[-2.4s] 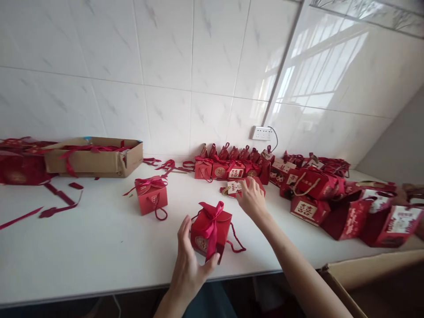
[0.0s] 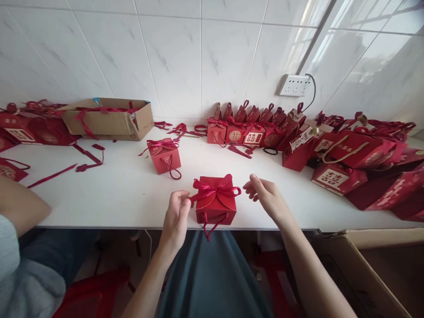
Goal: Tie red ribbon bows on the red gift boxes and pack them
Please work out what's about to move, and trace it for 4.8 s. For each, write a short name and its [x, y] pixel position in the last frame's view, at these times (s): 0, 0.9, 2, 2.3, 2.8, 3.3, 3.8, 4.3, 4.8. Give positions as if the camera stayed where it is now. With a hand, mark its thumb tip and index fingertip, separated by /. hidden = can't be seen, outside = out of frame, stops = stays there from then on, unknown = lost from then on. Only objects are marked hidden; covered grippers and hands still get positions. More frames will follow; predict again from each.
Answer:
red satin ribbon: [215, 189] [218, 176] [214, 181] [217, 180] [220, 180] [220, 182] [232, 189] [218, 180] [218, 182]
left hand: [189, 197]/[190, 196] [179, 187]/[171, 203] [212, 185]/[213, 186] [214, 184]/[215, 187] [214, 183]/[216, 186] [217, 186]/[218, 187] [221, 185]/[219, 186] [178, 169]/[175, 188] [143, 166]/[139, 189]
right hand: [247, 173]/[242, 191] [249, 157]/[252, 166] [221, 183]/[220, 186] [226, 185]/[224, 187] [226, 183]/[227, 185] [227, 188]/[226, 189] [302, 138]/[298, 147] [300, 139]/[305, 150] [270, 151]/[271, 155]

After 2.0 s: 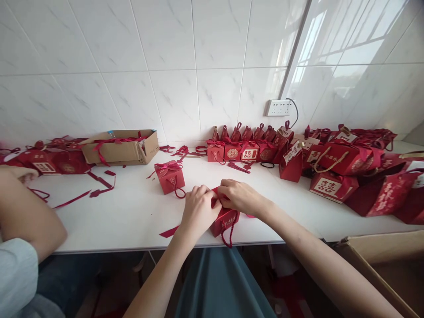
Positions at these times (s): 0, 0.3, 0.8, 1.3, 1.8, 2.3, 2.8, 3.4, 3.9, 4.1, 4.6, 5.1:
red satin ribbon: [217, 197] [220, 196] [222, 196] [223, 198] [234, 203] [221, 196] [220, 197] [220, 200] [222, 200] [221, 198] [221, 194] [230, 178]
left hand: [215, 201]/[216, 202] [216, 200]/[218, 202] [217, 199]/[218, 201] [220, 202]/[221, 202] [223, 200]/[221, 201] [184, 188]/[182, 206] [155, 188]/[151, 208] [187, 202]/[181, 208] [184, 200]/[189, 210] [177, 199]/[172, 221] [166, 167]/[157, 189] [200, 150]/[205, 151]
right hand: [223, 199]/[222, 201] [228, 200]/[226, 201] [228, 198]/[228, 200] [228, 202]/[228, 203] [279, 156]/[279, 163] [282, 156]/[289, 163] [262, 167]/[264, 170] [242, 185]/[245, 185] [235, 194]/[250, 199] [241, 190]/[255, 196] [272, 164]/[271, 171] [247, 154]/[242, 154]

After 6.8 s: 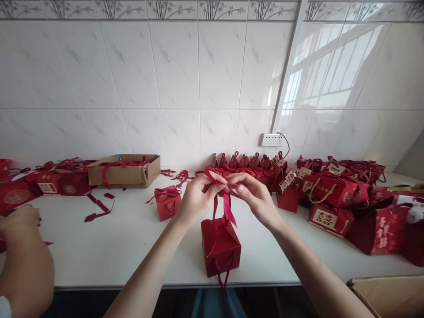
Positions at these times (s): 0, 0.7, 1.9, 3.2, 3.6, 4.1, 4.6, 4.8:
red satin ribbon: [222, 192] [225, 211] [220, 231] [219, 237] [212, 235] [211, 229] [211, 227] [211, 231]
left hand: [225, 182]/[227, 186] [222, 211]/[233, 212] [191, 233]/[188, 225] [200, 238]/[192, 250] [203, 233]/[197, 244] [202, 227]/[206, 229] [211, 228]/[217, 228] [200, 233]/[208, 238]
right hand: [236, 187]/[229, 187] [223, 184]/[220, 188] [257, 224]/[257, 222] [244, 232]/[247, 240] [216, 225]/[212, 228] [218, 226]/[218, 218] stops

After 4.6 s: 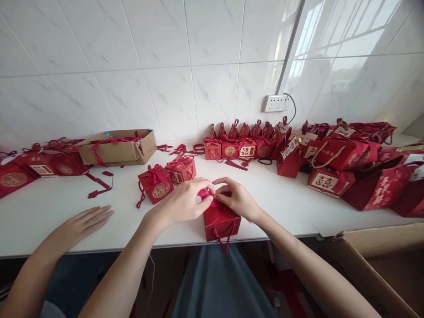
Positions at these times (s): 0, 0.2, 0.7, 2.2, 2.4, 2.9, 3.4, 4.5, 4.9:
red satin ribbon: [210, 196] [210, 200] [212, 194] [215, 197] [218, 197] [218, 201] stops
left hand: [210, 197]/[215, 197] [198, 203]/[207, 207] [216, 183]/[216, 188] [213, 201]/[214, 192] [217, 198]/[215, 198] [214, 195]/[211, 200] [210, 194]/[206, 200] [206, 208]/[203, 216] [204, 205]/[203, 213]
right hand: [217, 196]/[213, 186] [216, 195]/[213, 186] [219, 200]/[213, 191] [220, 196]/[222, 191] [221, 197]/[222, 191] [225, 198]/[226, 198] [227, 204]/[223, 205] [224, 204]/[234, 215] [230, 202]/[238, 210]

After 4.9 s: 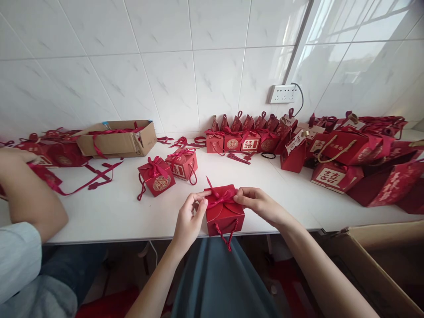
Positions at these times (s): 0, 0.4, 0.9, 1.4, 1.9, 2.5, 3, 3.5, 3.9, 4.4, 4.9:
left hand: [206, 199]/[205, 206] [203, 200]/[201, 208] [220, 198]/[221, 201] [218, 201]/[222, 203] [220, 201]/[224, 201] [222, 200]/[227, 200] [223, 202]/[231, 193] [223, 201]/[231, 193] [223, 200]/[230, 195] [208, 207]/[202, 210] [207, 196]/[201, 212]
right hand: [232, 196]/[241, 204] [240, 198]/[246, 204] [207, 185]/[211, 190] [211, 193]/[202, 192] [205, 181]/[205, 186] [241, 197]/[247, 210] [221, 179]/[226, 183] [231, 202]/[243, 207] [230, 192]/[238, 199] [236, 196]/[247, 208] [234, 192]/[245, 205]

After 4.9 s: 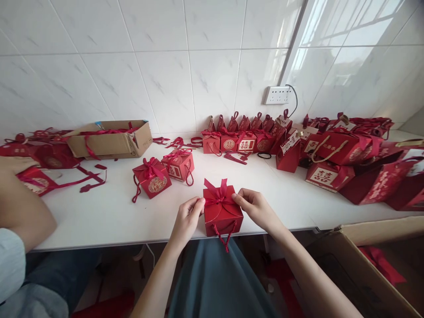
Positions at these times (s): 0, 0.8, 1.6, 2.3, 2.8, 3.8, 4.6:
red cube gift box with red cord handles: [222, 213] [222, 213] [222, 213] [225, 214] [224, 216] [250, 203] [255, 205]
red satin ribbon: [220, 197] [221, 199] [223, 198] [222, 200] [221, 204] [250, 194] [256, 195]
left hand: [204, 198]/[198, 214] [201, 202]/[195, 217] [211, 183]/[208, 189] [221, 184]/[218, 189] [215, 189]/[211, 195] [232, 197]/[231, 196] [248, 182]/[252, 184]
right hand: [231, 193]/[242, 206] [239, 193]/[248, 204] [227, 177]/[227, 175] [218, 185]/[215, 182] [249, 184]/[244, 185] [269, 218]/[272, 205] [262, 234]/[259, 213]

